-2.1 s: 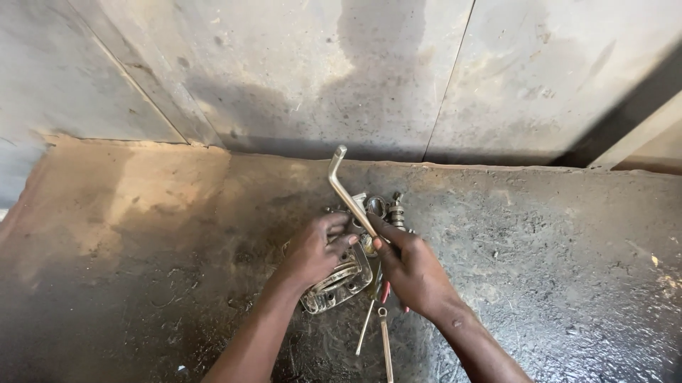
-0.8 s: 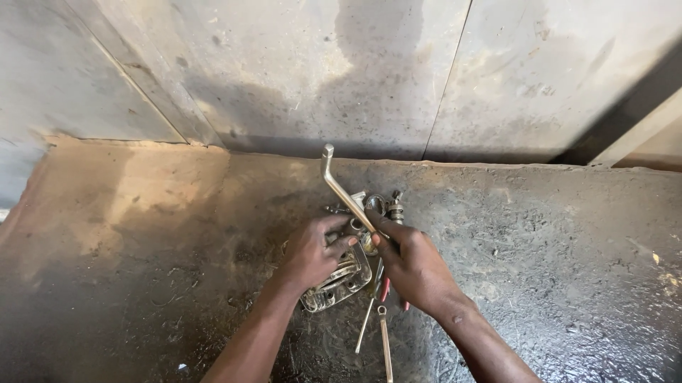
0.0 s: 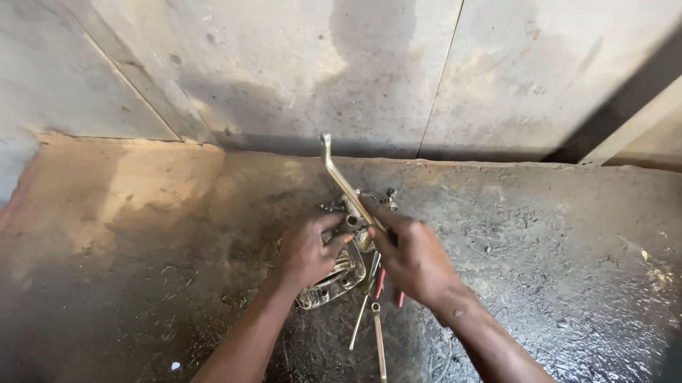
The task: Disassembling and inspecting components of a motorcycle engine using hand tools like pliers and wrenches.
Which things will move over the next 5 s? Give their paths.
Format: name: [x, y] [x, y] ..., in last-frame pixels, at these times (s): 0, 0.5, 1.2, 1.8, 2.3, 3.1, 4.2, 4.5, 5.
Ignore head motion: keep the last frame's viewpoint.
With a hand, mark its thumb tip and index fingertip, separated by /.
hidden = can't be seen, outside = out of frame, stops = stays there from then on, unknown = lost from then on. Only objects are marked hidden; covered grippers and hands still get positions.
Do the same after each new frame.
L-shaped steel socket wrench handle: [372, 224] [368, 227] [403, 234] [422, 247] [403, 243] [366, 233] [388, 234] [392, 225] [376, 226]
steel socket: [351, 222] [350, 225] [336, 211] [336, 212] [334, 210] [329, 207] [336, 212] [340, 218] [344, 223]
left hand: [351, 240]/[348, 229] [348, 238]/[350, 222] [341, 229]/[339, 215] [338, 226]/[339, 209] [340, 224]/[338, 210] [334, 221]/[338, 209] [335, 225]/[335, 212] [335, 231]/[340, 216] [340, 234]/[349, 217]
right hand: [374, 241]/[364, 212] [385, 210]/[375, 181] [407, 240]/[403, 218] [418, 246]/[423, 224] [389, 252]/[395, 246] [349, 243]/[346, 244] [366, 235]/[370, 235] [389, 209]/[379, 234] [361, 223]/[358, 232]

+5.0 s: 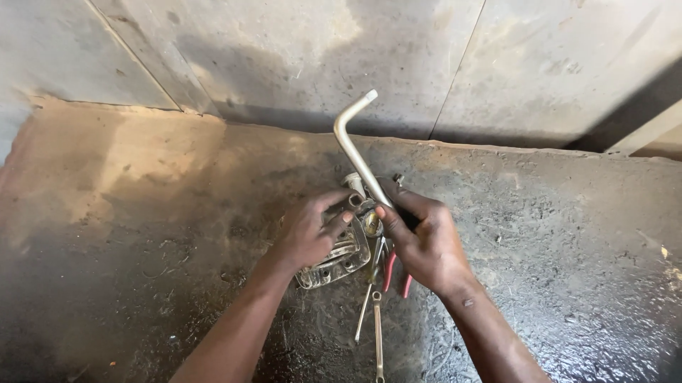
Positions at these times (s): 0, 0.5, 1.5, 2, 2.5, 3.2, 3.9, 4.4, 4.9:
L-shaped steel socket wrench handle: [389, 207] [395, 204] [401, 212] [397, 210] [393, 216] [387, 217] [387, 215] [401, 214] [387, 222]
steel socket: [354, 202] [360, 199] [362, 203] [364, 202] [365, 203] [365, 207] [366, 203] [352, 188] [358, 201]
left hand: [348, 214]/[359, 195] [354, 211]/[360, 192] [355, 215]/[358, 196] [353, 217]/[358, 198] [356, 218]/[358, 197] [359, 219]/[361, 200] [357, 218]/[359, 199] [350, 207]/[347, 182] [353, 218]/[354, 193]
right hand: [373, 203]/[370, 213] [386, 210]/[383, 190] [390, 217]/[380, 180] [397, 214]/[389, 189] [383, 221]/[375, 195] [379, 219]/[373, 188] [381, 218]/[374, 191] [396, 215]/[392, 186] [381, 221]/[373, 189]

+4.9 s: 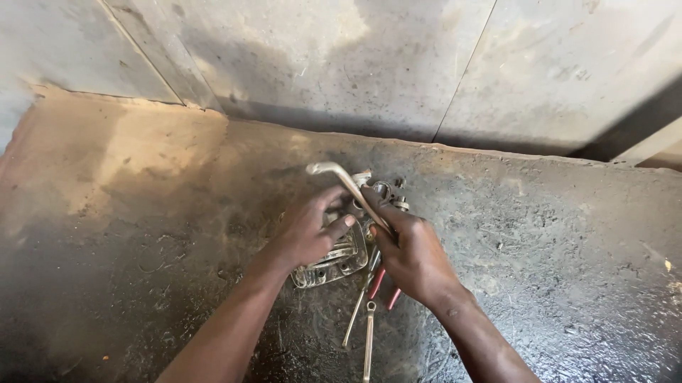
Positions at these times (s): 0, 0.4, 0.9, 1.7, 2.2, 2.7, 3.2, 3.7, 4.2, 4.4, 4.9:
L-shaped steel socket wrench handle: [385, 228] [383, 225] [385, 223] [386, 224] [382, 230] [382, 230] [382, 228] [386, 231] [394, 234] [401, 242] [407, 241]
right hand: [379, 226]/[372, 193] [371, 229]/[359, 212] [374, 221]/[364, 193] [383, 216]/[369, 181] [378, 223]/[363, 190] [381, 221]/[363, 191] [379, 223]/[364, 192] [379, 223]/[368, 186] [408, 210]/[408, 168] [402, 228]/[398, 194] [405, 233]/[400, 200]

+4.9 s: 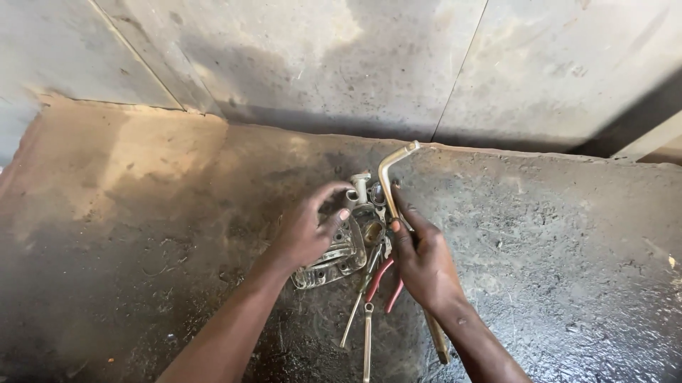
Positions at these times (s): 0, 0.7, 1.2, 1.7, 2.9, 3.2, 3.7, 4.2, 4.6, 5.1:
L-shaped steel socket wrench handle: [403, 239] [378, 233] [377, 231] [378, 230] [390, 238] [393, 230] [388, 224] [407, 204] [382, 230] [388, 240]
left hand: [344, 214]/[352, 187] [349, 220]/[355, 202] [346, 222]/[352, 210] [348, 217]/[353, 197] [358, 214]/[357, 195] [351, 221]/[356, 194] [350, 220]/[356, 197] [349, 220]/[356, 196] [349, 214]/[355, 186] [340, 216]/[349, 188]
right hand: [401, 231]/[395, 198] [370, 229]/[361, 193] [365, 229]/[354, 192] [368, 227]/[357, 191] [377, 214]/[368, 187] [388, 207]/[381, 178] [378, 205]/[365, 180] [405, 182]/[398, 153] [375, 211]/[372, 180] [385, 225]/[384, 195]

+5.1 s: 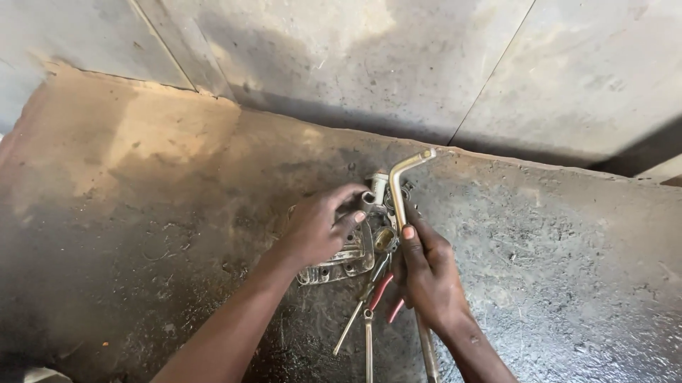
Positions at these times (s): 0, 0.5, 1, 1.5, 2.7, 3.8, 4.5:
L-shaped steel socket wrench handle: [407, 248] [399, 230] [399, 214] [393, 214] [401, 242] [400, 246] [408, 252]
steel socket: [367, 200] [373, 211] [364, 217] [360, 220] [375, 213] [377, 208] [349, 199]
left hand: [357, 219]/[368, 190] [361, 226]/[372, 201] [371, 228]/[360, 219] [370, 224]/[360, 223] [369, 230]/[371, 211] [377, 217]/[371, 204] [359, 213]/[349, 200]
right hand: [407, 233]/[406, 200] [367, 211]/[377, 195] [373, 207]/[382, 206] [364, 203]/[371, 203] [394, 220]/[385, 193] [394, 224]/[393, 185] [401, 232]/[404, 192]

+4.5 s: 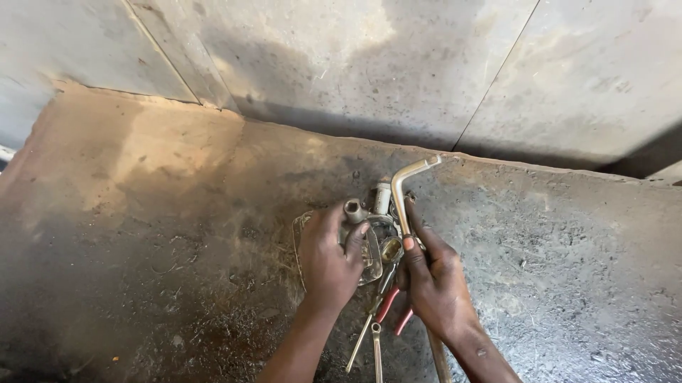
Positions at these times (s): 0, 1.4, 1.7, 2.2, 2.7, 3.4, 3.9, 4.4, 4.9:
L-shaped steel socket wrench handle: [413, 263] [402, 262] [451, 203] [403, 257] [421, 250] [406, 262] [446, 205] [442, 246] [453, 245]
steel socket: [353, 210] [373, 220] [377, 218] [374, 217] [361, 209] [373, 218] [376, 216] [381, 220] [372, 224]
left hand: [363, 223]/[353, 211] [379, 230]/[369, 216] [373, 234]/[367, 217] [375, 229]/[364, 218] [357, 229]/[360, 202] [377, 227]/[367, 220] [370, 235]/[366, 217] [378, 229]/[367, 217] [373, 229]/[361, 224]
right hand: [406, 242]/[408, 201] [390, 245]/[389, 203] [446, 184]/[460, 125] [397, 234]/[393, 195] [412, 229]/[407, 189] [393, 246]/[387, 201] [444, 186]/[460, 133] [434, 226]/[440, 189] [436, 228]/[446, 229]

